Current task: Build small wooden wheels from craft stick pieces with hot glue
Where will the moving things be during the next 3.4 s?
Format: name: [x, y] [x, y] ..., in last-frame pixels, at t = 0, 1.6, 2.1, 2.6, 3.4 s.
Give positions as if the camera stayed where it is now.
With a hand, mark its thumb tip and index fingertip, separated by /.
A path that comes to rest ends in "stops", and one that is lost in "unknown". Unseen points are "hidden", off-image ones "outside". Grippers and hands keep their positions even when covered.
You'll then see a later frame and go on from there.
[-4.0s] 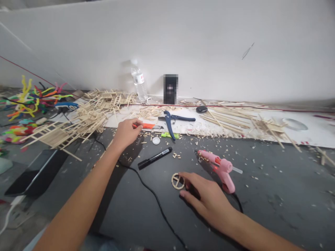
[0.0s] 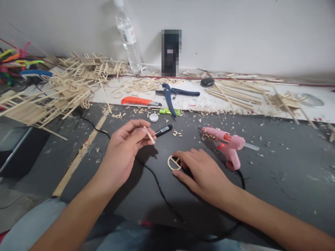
short wooden stick: [150, 135] [147, 141] [148, 137] [160, 152] [167, 158]
black marker pen: [159, 134] [231, 194] [184, 161] [186, 159] [186, 159]
left hand: [149, 130]/[150, 128] [196, 205]/[195, 193] [147, 139]/[147, 141] [156, 153]/[156, 156] [160, 166]/[163, 169]
right hand: [176, 170]/[173, 159] [202, 191]/[202, 202] [183, 169]/[172, 156] [180, 166]/[175, 154] [181, 166]/[174, 154]

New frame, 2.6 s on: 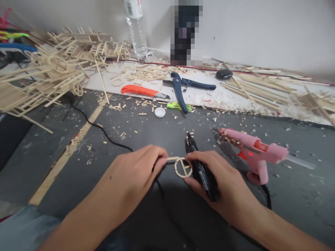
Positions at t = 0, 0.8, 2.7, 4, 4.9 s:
short wooden stick: [172, 159] [179, 167] [179, 168] [160, 155] [160, 155]
black marker pen: [201, 168] [201, 168] [208, 197] [214, 207] [146, 124]
left hand: [163, 157]/[162, 160] [168, 174]/[170, 177] [169, 175]/[171, 178] [178, 183]/[185, 164] [141, 126]/[136, 123]
right hand: [192, 175]/[188, 161] [193, 174]/[186, 161] [202, 197]/[196, 191] [214, 214]/[201, 193] unknown

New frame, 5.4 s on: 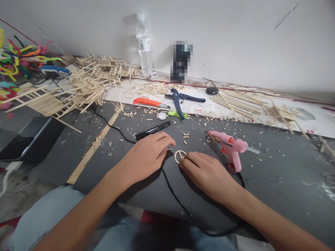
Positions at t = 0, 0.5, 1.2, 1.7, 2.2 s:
small wooden spoked wheel: [181, 158] [182, 155] [184, 150] [185, 153] [183, 156]
pink hot glue gun: [229, 145] [229, 145] [229, 145] [222, 108] [234, 146]
left hand: [166, 145]/[173, 146] [171, 151]/[184, 149] [185, 144]/[184, 150] [186, 148]/[187, 151] [189, 150]/[188, 159]
right hand: [184, 165]/[183, 169] [188, 159]/[185, 164] unknown

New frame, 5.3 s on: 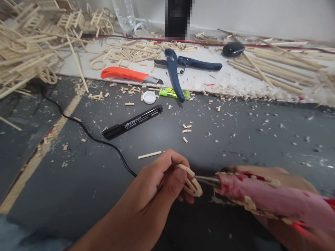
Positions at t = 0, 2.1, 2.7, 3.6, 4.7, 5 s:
small wooden spoked wheel: [188, 180] [190, 199] [195, 203] [186, 200] [188, 185] [187, 188]
pink hot glue gun: [277, 200] [263, 157] stops
left hand: [186, 167]/[194, 184] [194, 188]/[195, 201] [195, 195]/[200, 197] [190, 193]/[196, 202] [189, 198]/[193, 172] [198, 198]/[197, 185]
right hand: [248, 211]/[220, 191] outside/[242, 208] [209, 207]/[210, 215] [199, 203]/[201, 212] [198, 190]/[201, 200] [194, 195]/[198, 204]

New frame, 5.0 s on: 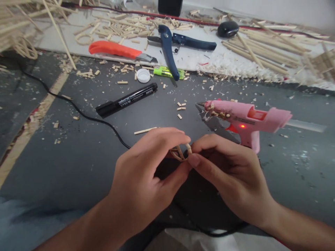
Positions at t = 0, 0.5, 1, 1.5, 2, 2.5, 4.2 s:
small wooden spoked wheel: [181, 151] [179, 153] [183, 153] [185, 158] [187, 163] [160, 136] [169, 149]
left hand: [191, 159]/[190, 146] [183, 159]/[188, 149] [184, 159]/[191, 156] [183, 162]/[195, 154] [181, 166]/[198, 160] [165, 145]/[169, 131] [176, 152]/[188, 142]
right hand: [187, 156]/[191, 163] [185, 160]/[187, 165] [191, 154]/[192, 166] [186, 159]/[191, 166] [190, 155]/[191, 167] [206, 154]/[221, 177] unknown

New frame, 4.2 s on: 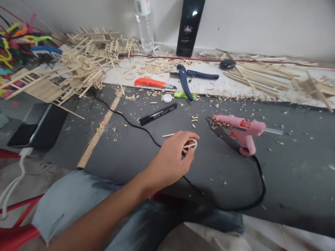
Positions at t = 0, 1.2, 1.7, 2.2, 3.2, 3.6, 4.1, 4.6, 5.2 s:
short wooden stick: [169, 135] [172, 136] [170, 130] [170, 130] [185, 116] [188, 122] [187, 123] [186, 124] hidden
dark blue hand cutter: [187, 77] [187, 77] [187, 77] [186, 79] [240, 118] [207, 149] [205, 150] [205, 149] [191, 152]
left hand: [194, 149]/[202, 143] [168, 134]/[168, 138] [165, 126]/[164, 126] [168, 130]/[163, 132] [167, 122]/[172, 121] [173, 129]/[179, 129] [176, 127]/[181, 132] [174, 129]/[180, 135] [179, 122]/[186, 130]

